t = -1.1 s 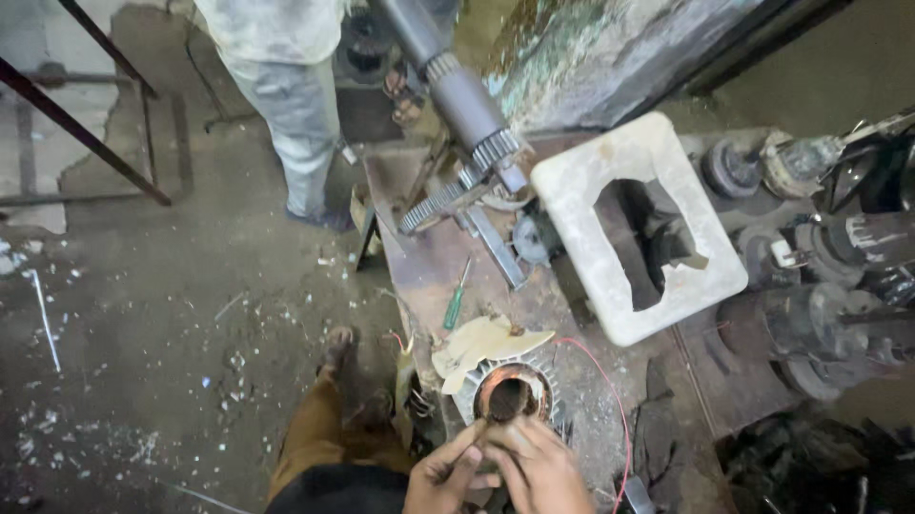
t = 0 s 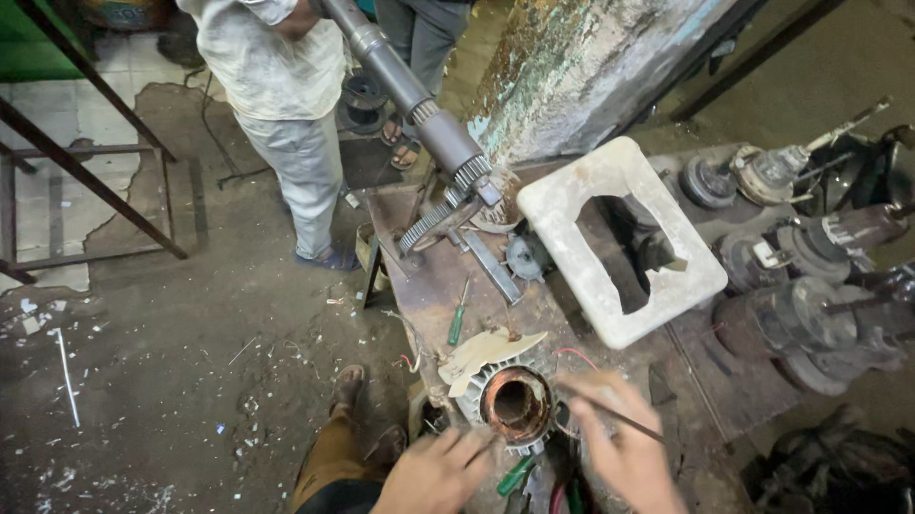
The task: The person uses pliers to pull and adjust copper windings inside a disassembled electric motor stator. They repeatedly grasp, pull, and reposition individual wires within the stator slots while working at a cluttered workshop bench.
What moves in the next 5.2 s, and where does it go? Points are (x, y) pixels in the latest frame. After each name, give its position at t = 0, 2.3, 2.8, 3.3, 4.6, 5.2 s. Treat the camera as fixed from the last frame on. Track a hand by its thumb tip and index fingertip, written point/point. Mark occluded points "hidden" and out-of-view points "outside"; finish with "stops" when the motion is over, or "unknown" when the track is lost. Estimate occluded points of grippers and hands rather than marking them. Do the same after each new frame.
flat grey hacksaw blade: (612, 413) outside (387, 475) (391, 465) (387, 442) (377, 448)
left hand: (468, 477)/(484, 450) (461, 424)/(443, 412) unknown
right hand: (577, 403)/(566, 377) (434, 460)/(448, 460) (424, 447)/(438, 435) (433, 434)/(447, 428) (429, 427)/(441, 419) (426, 423)/(435, 418)

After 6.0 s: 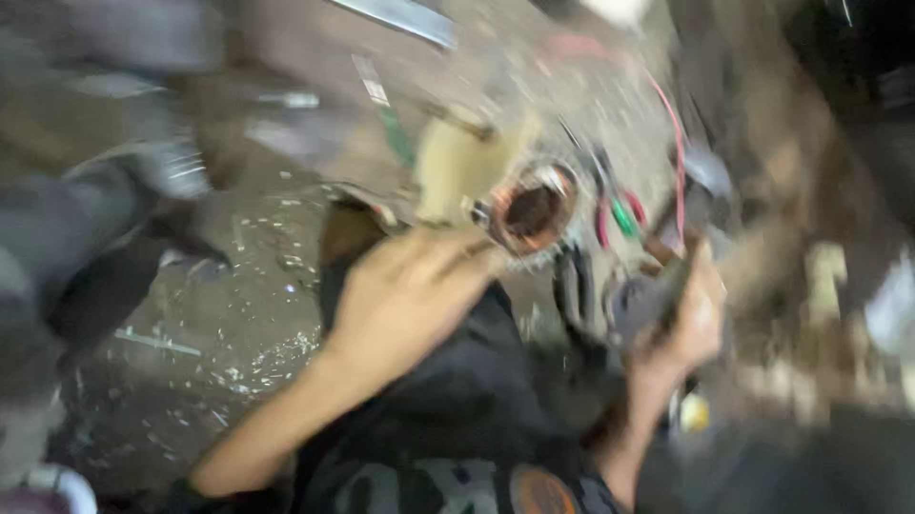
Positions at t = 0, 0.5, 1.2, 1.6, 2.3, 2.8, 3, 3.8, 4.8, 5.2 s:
flat grey hacksaw blade: (672, 297) (640, 254) (597, 194) (555, 217) (618, 161) (545, 208) (630, 223) (576, 264) (602, 313) (503, 287)
left hand: (484, 283)/(500, 254) (534, 228)/(535, 211) (525, 310)/(513, 300) (531, 260)/(524, 246) (531, 242)/(530, 219) (524, 238)/(509, 227) (521, 240)/(509, 230) (497, 274)/(481, 226) (471, 274)/(467, 225) (451, 272)/(471, 231)

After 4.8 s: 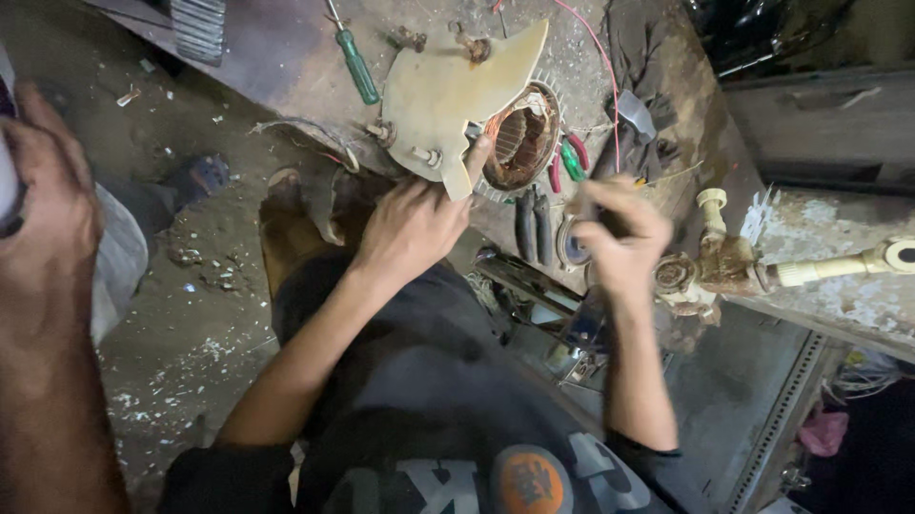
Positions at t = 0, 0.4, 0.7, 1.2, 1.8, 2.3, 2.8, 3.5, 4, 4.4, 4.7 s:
flat grey hacksaw blade: (606, 221) (512, 205) (571, 216) (528, 202) (531, 187) (585, 205) (573, 210) (567, 216) (504, 191) hidden hidden
left hand: (469, 202)/(478, 138) (448, 203)/(481, 145) (445, 191)/(484, 137) (444, 192)/(485, 136) (434, 188)/(483, 141) (465, 169)/(449, 176) (442, 179)/(478, 147) (440, 185)/(481, 150) (444, 181)/(478, 149) (453, 211)/(457, 178) (463, 215)/(455, 180)
right hand: (561, 221)/(573, 183) (509, 229)/(502, 180) (551, 239)/(554, 183) (525, 230)/(516, 166) (516, 196)/(532, 180) (583, 209)/(581, 175) (537, 224)/(551, 177) (545, 211)/(553, 182) (503, 209)/(507, 183) (637, 155)/(631, 152) (551, 171)/(547, 151)

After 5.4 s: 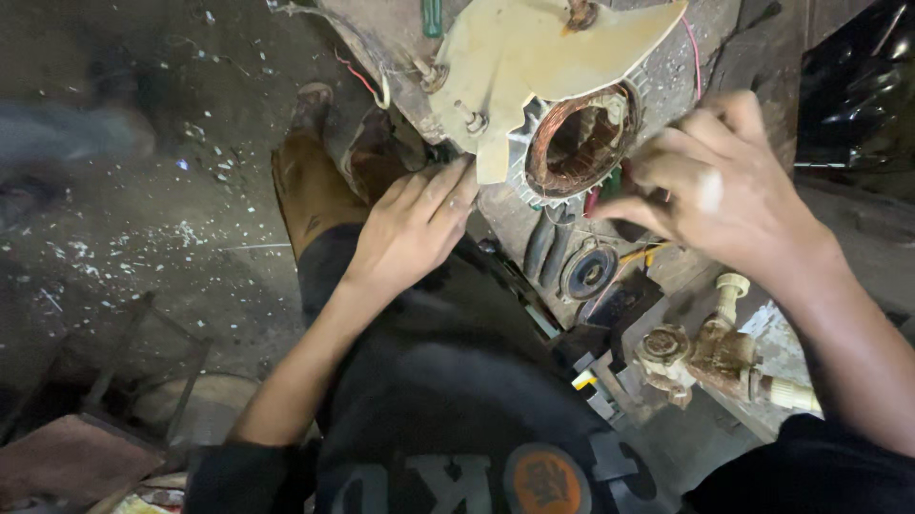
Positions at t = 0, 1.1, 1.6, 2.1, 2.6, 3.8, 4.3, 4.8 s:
flat grey hacksaw blade: hidden (588, 257) (539, 231) (507, 211) (543, 210) (591, 178) (612, 217) (552, 219)
left hand: (460, 214)/(474, 167) (422, 212)/(439, 179) (407, 210)/(433, 174) (403, 208)/(432, 171) (435, 215)/(438, 185) (499, 232)/(534, 191) (513, 189)/(528, 172) (474, 201)/(504, 182)
right hand: (590, 228)/(628, 182) (591, 260)/(596, 213) (527, 242)/(551, 220) (500, 245)/(516, 189) (507, 212)/(561, 202) (552, 181)/(562, 186) (596, 230)/(599, 182) (524, 243)/(546, 187)

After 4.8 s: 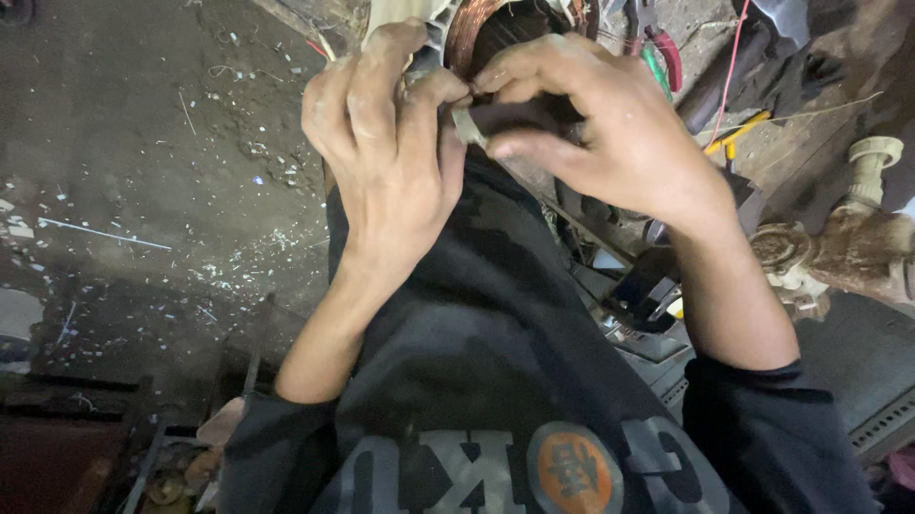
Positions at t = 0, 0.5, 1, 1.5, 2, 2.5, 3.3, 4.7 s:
flat grey hacksaw blade: (518, 117) (594, 119) (765, 60) (700, 115) (627, 144) (528, 206) (630, 187) (662, 14)
left hand: (434, 126)/(447, 89) (467, 112)/(467, 77) (478, 102)/(461, 64) (488, 74)/(468, 69) (447, 101)/(446, 126) (449, 125)/(457, 115) (453, 177)/(423, 111) (505, 90)/(504, 89)
right hand: (493, 158)/(497, 78) (562, 158)/(570, 86) (659, 89)/(666, 45) (731, 47)/(729, 23) (576, 146)/(565, 127) (491, 139)/(510, 119) (594, 161)/(572, 142) (578, 49)/(562, 36)

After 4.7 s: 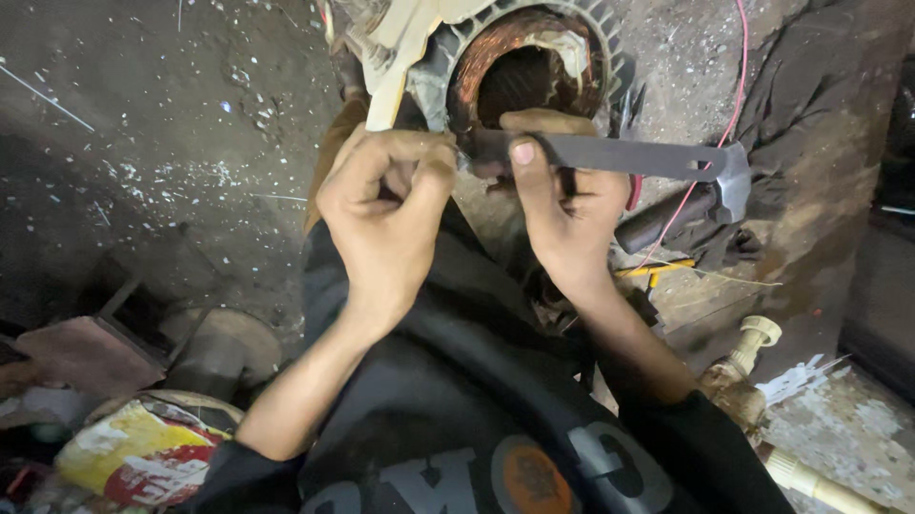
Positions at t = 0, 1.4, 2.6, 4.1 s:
flat grey hacksaw blade: (600, 154) (458, 193) (445, 205) (528, 224)
left hand: (442, 150)/(439, 149) (409, 200)/(429, 166) (400, 202)/(415, 163) (412, 195)/(404, 150)
right hand: (521, 147)/(513, 128) (470, 185)/(465, 155) (445, 200)/(445, 170) (477, 194)/(470, 163)

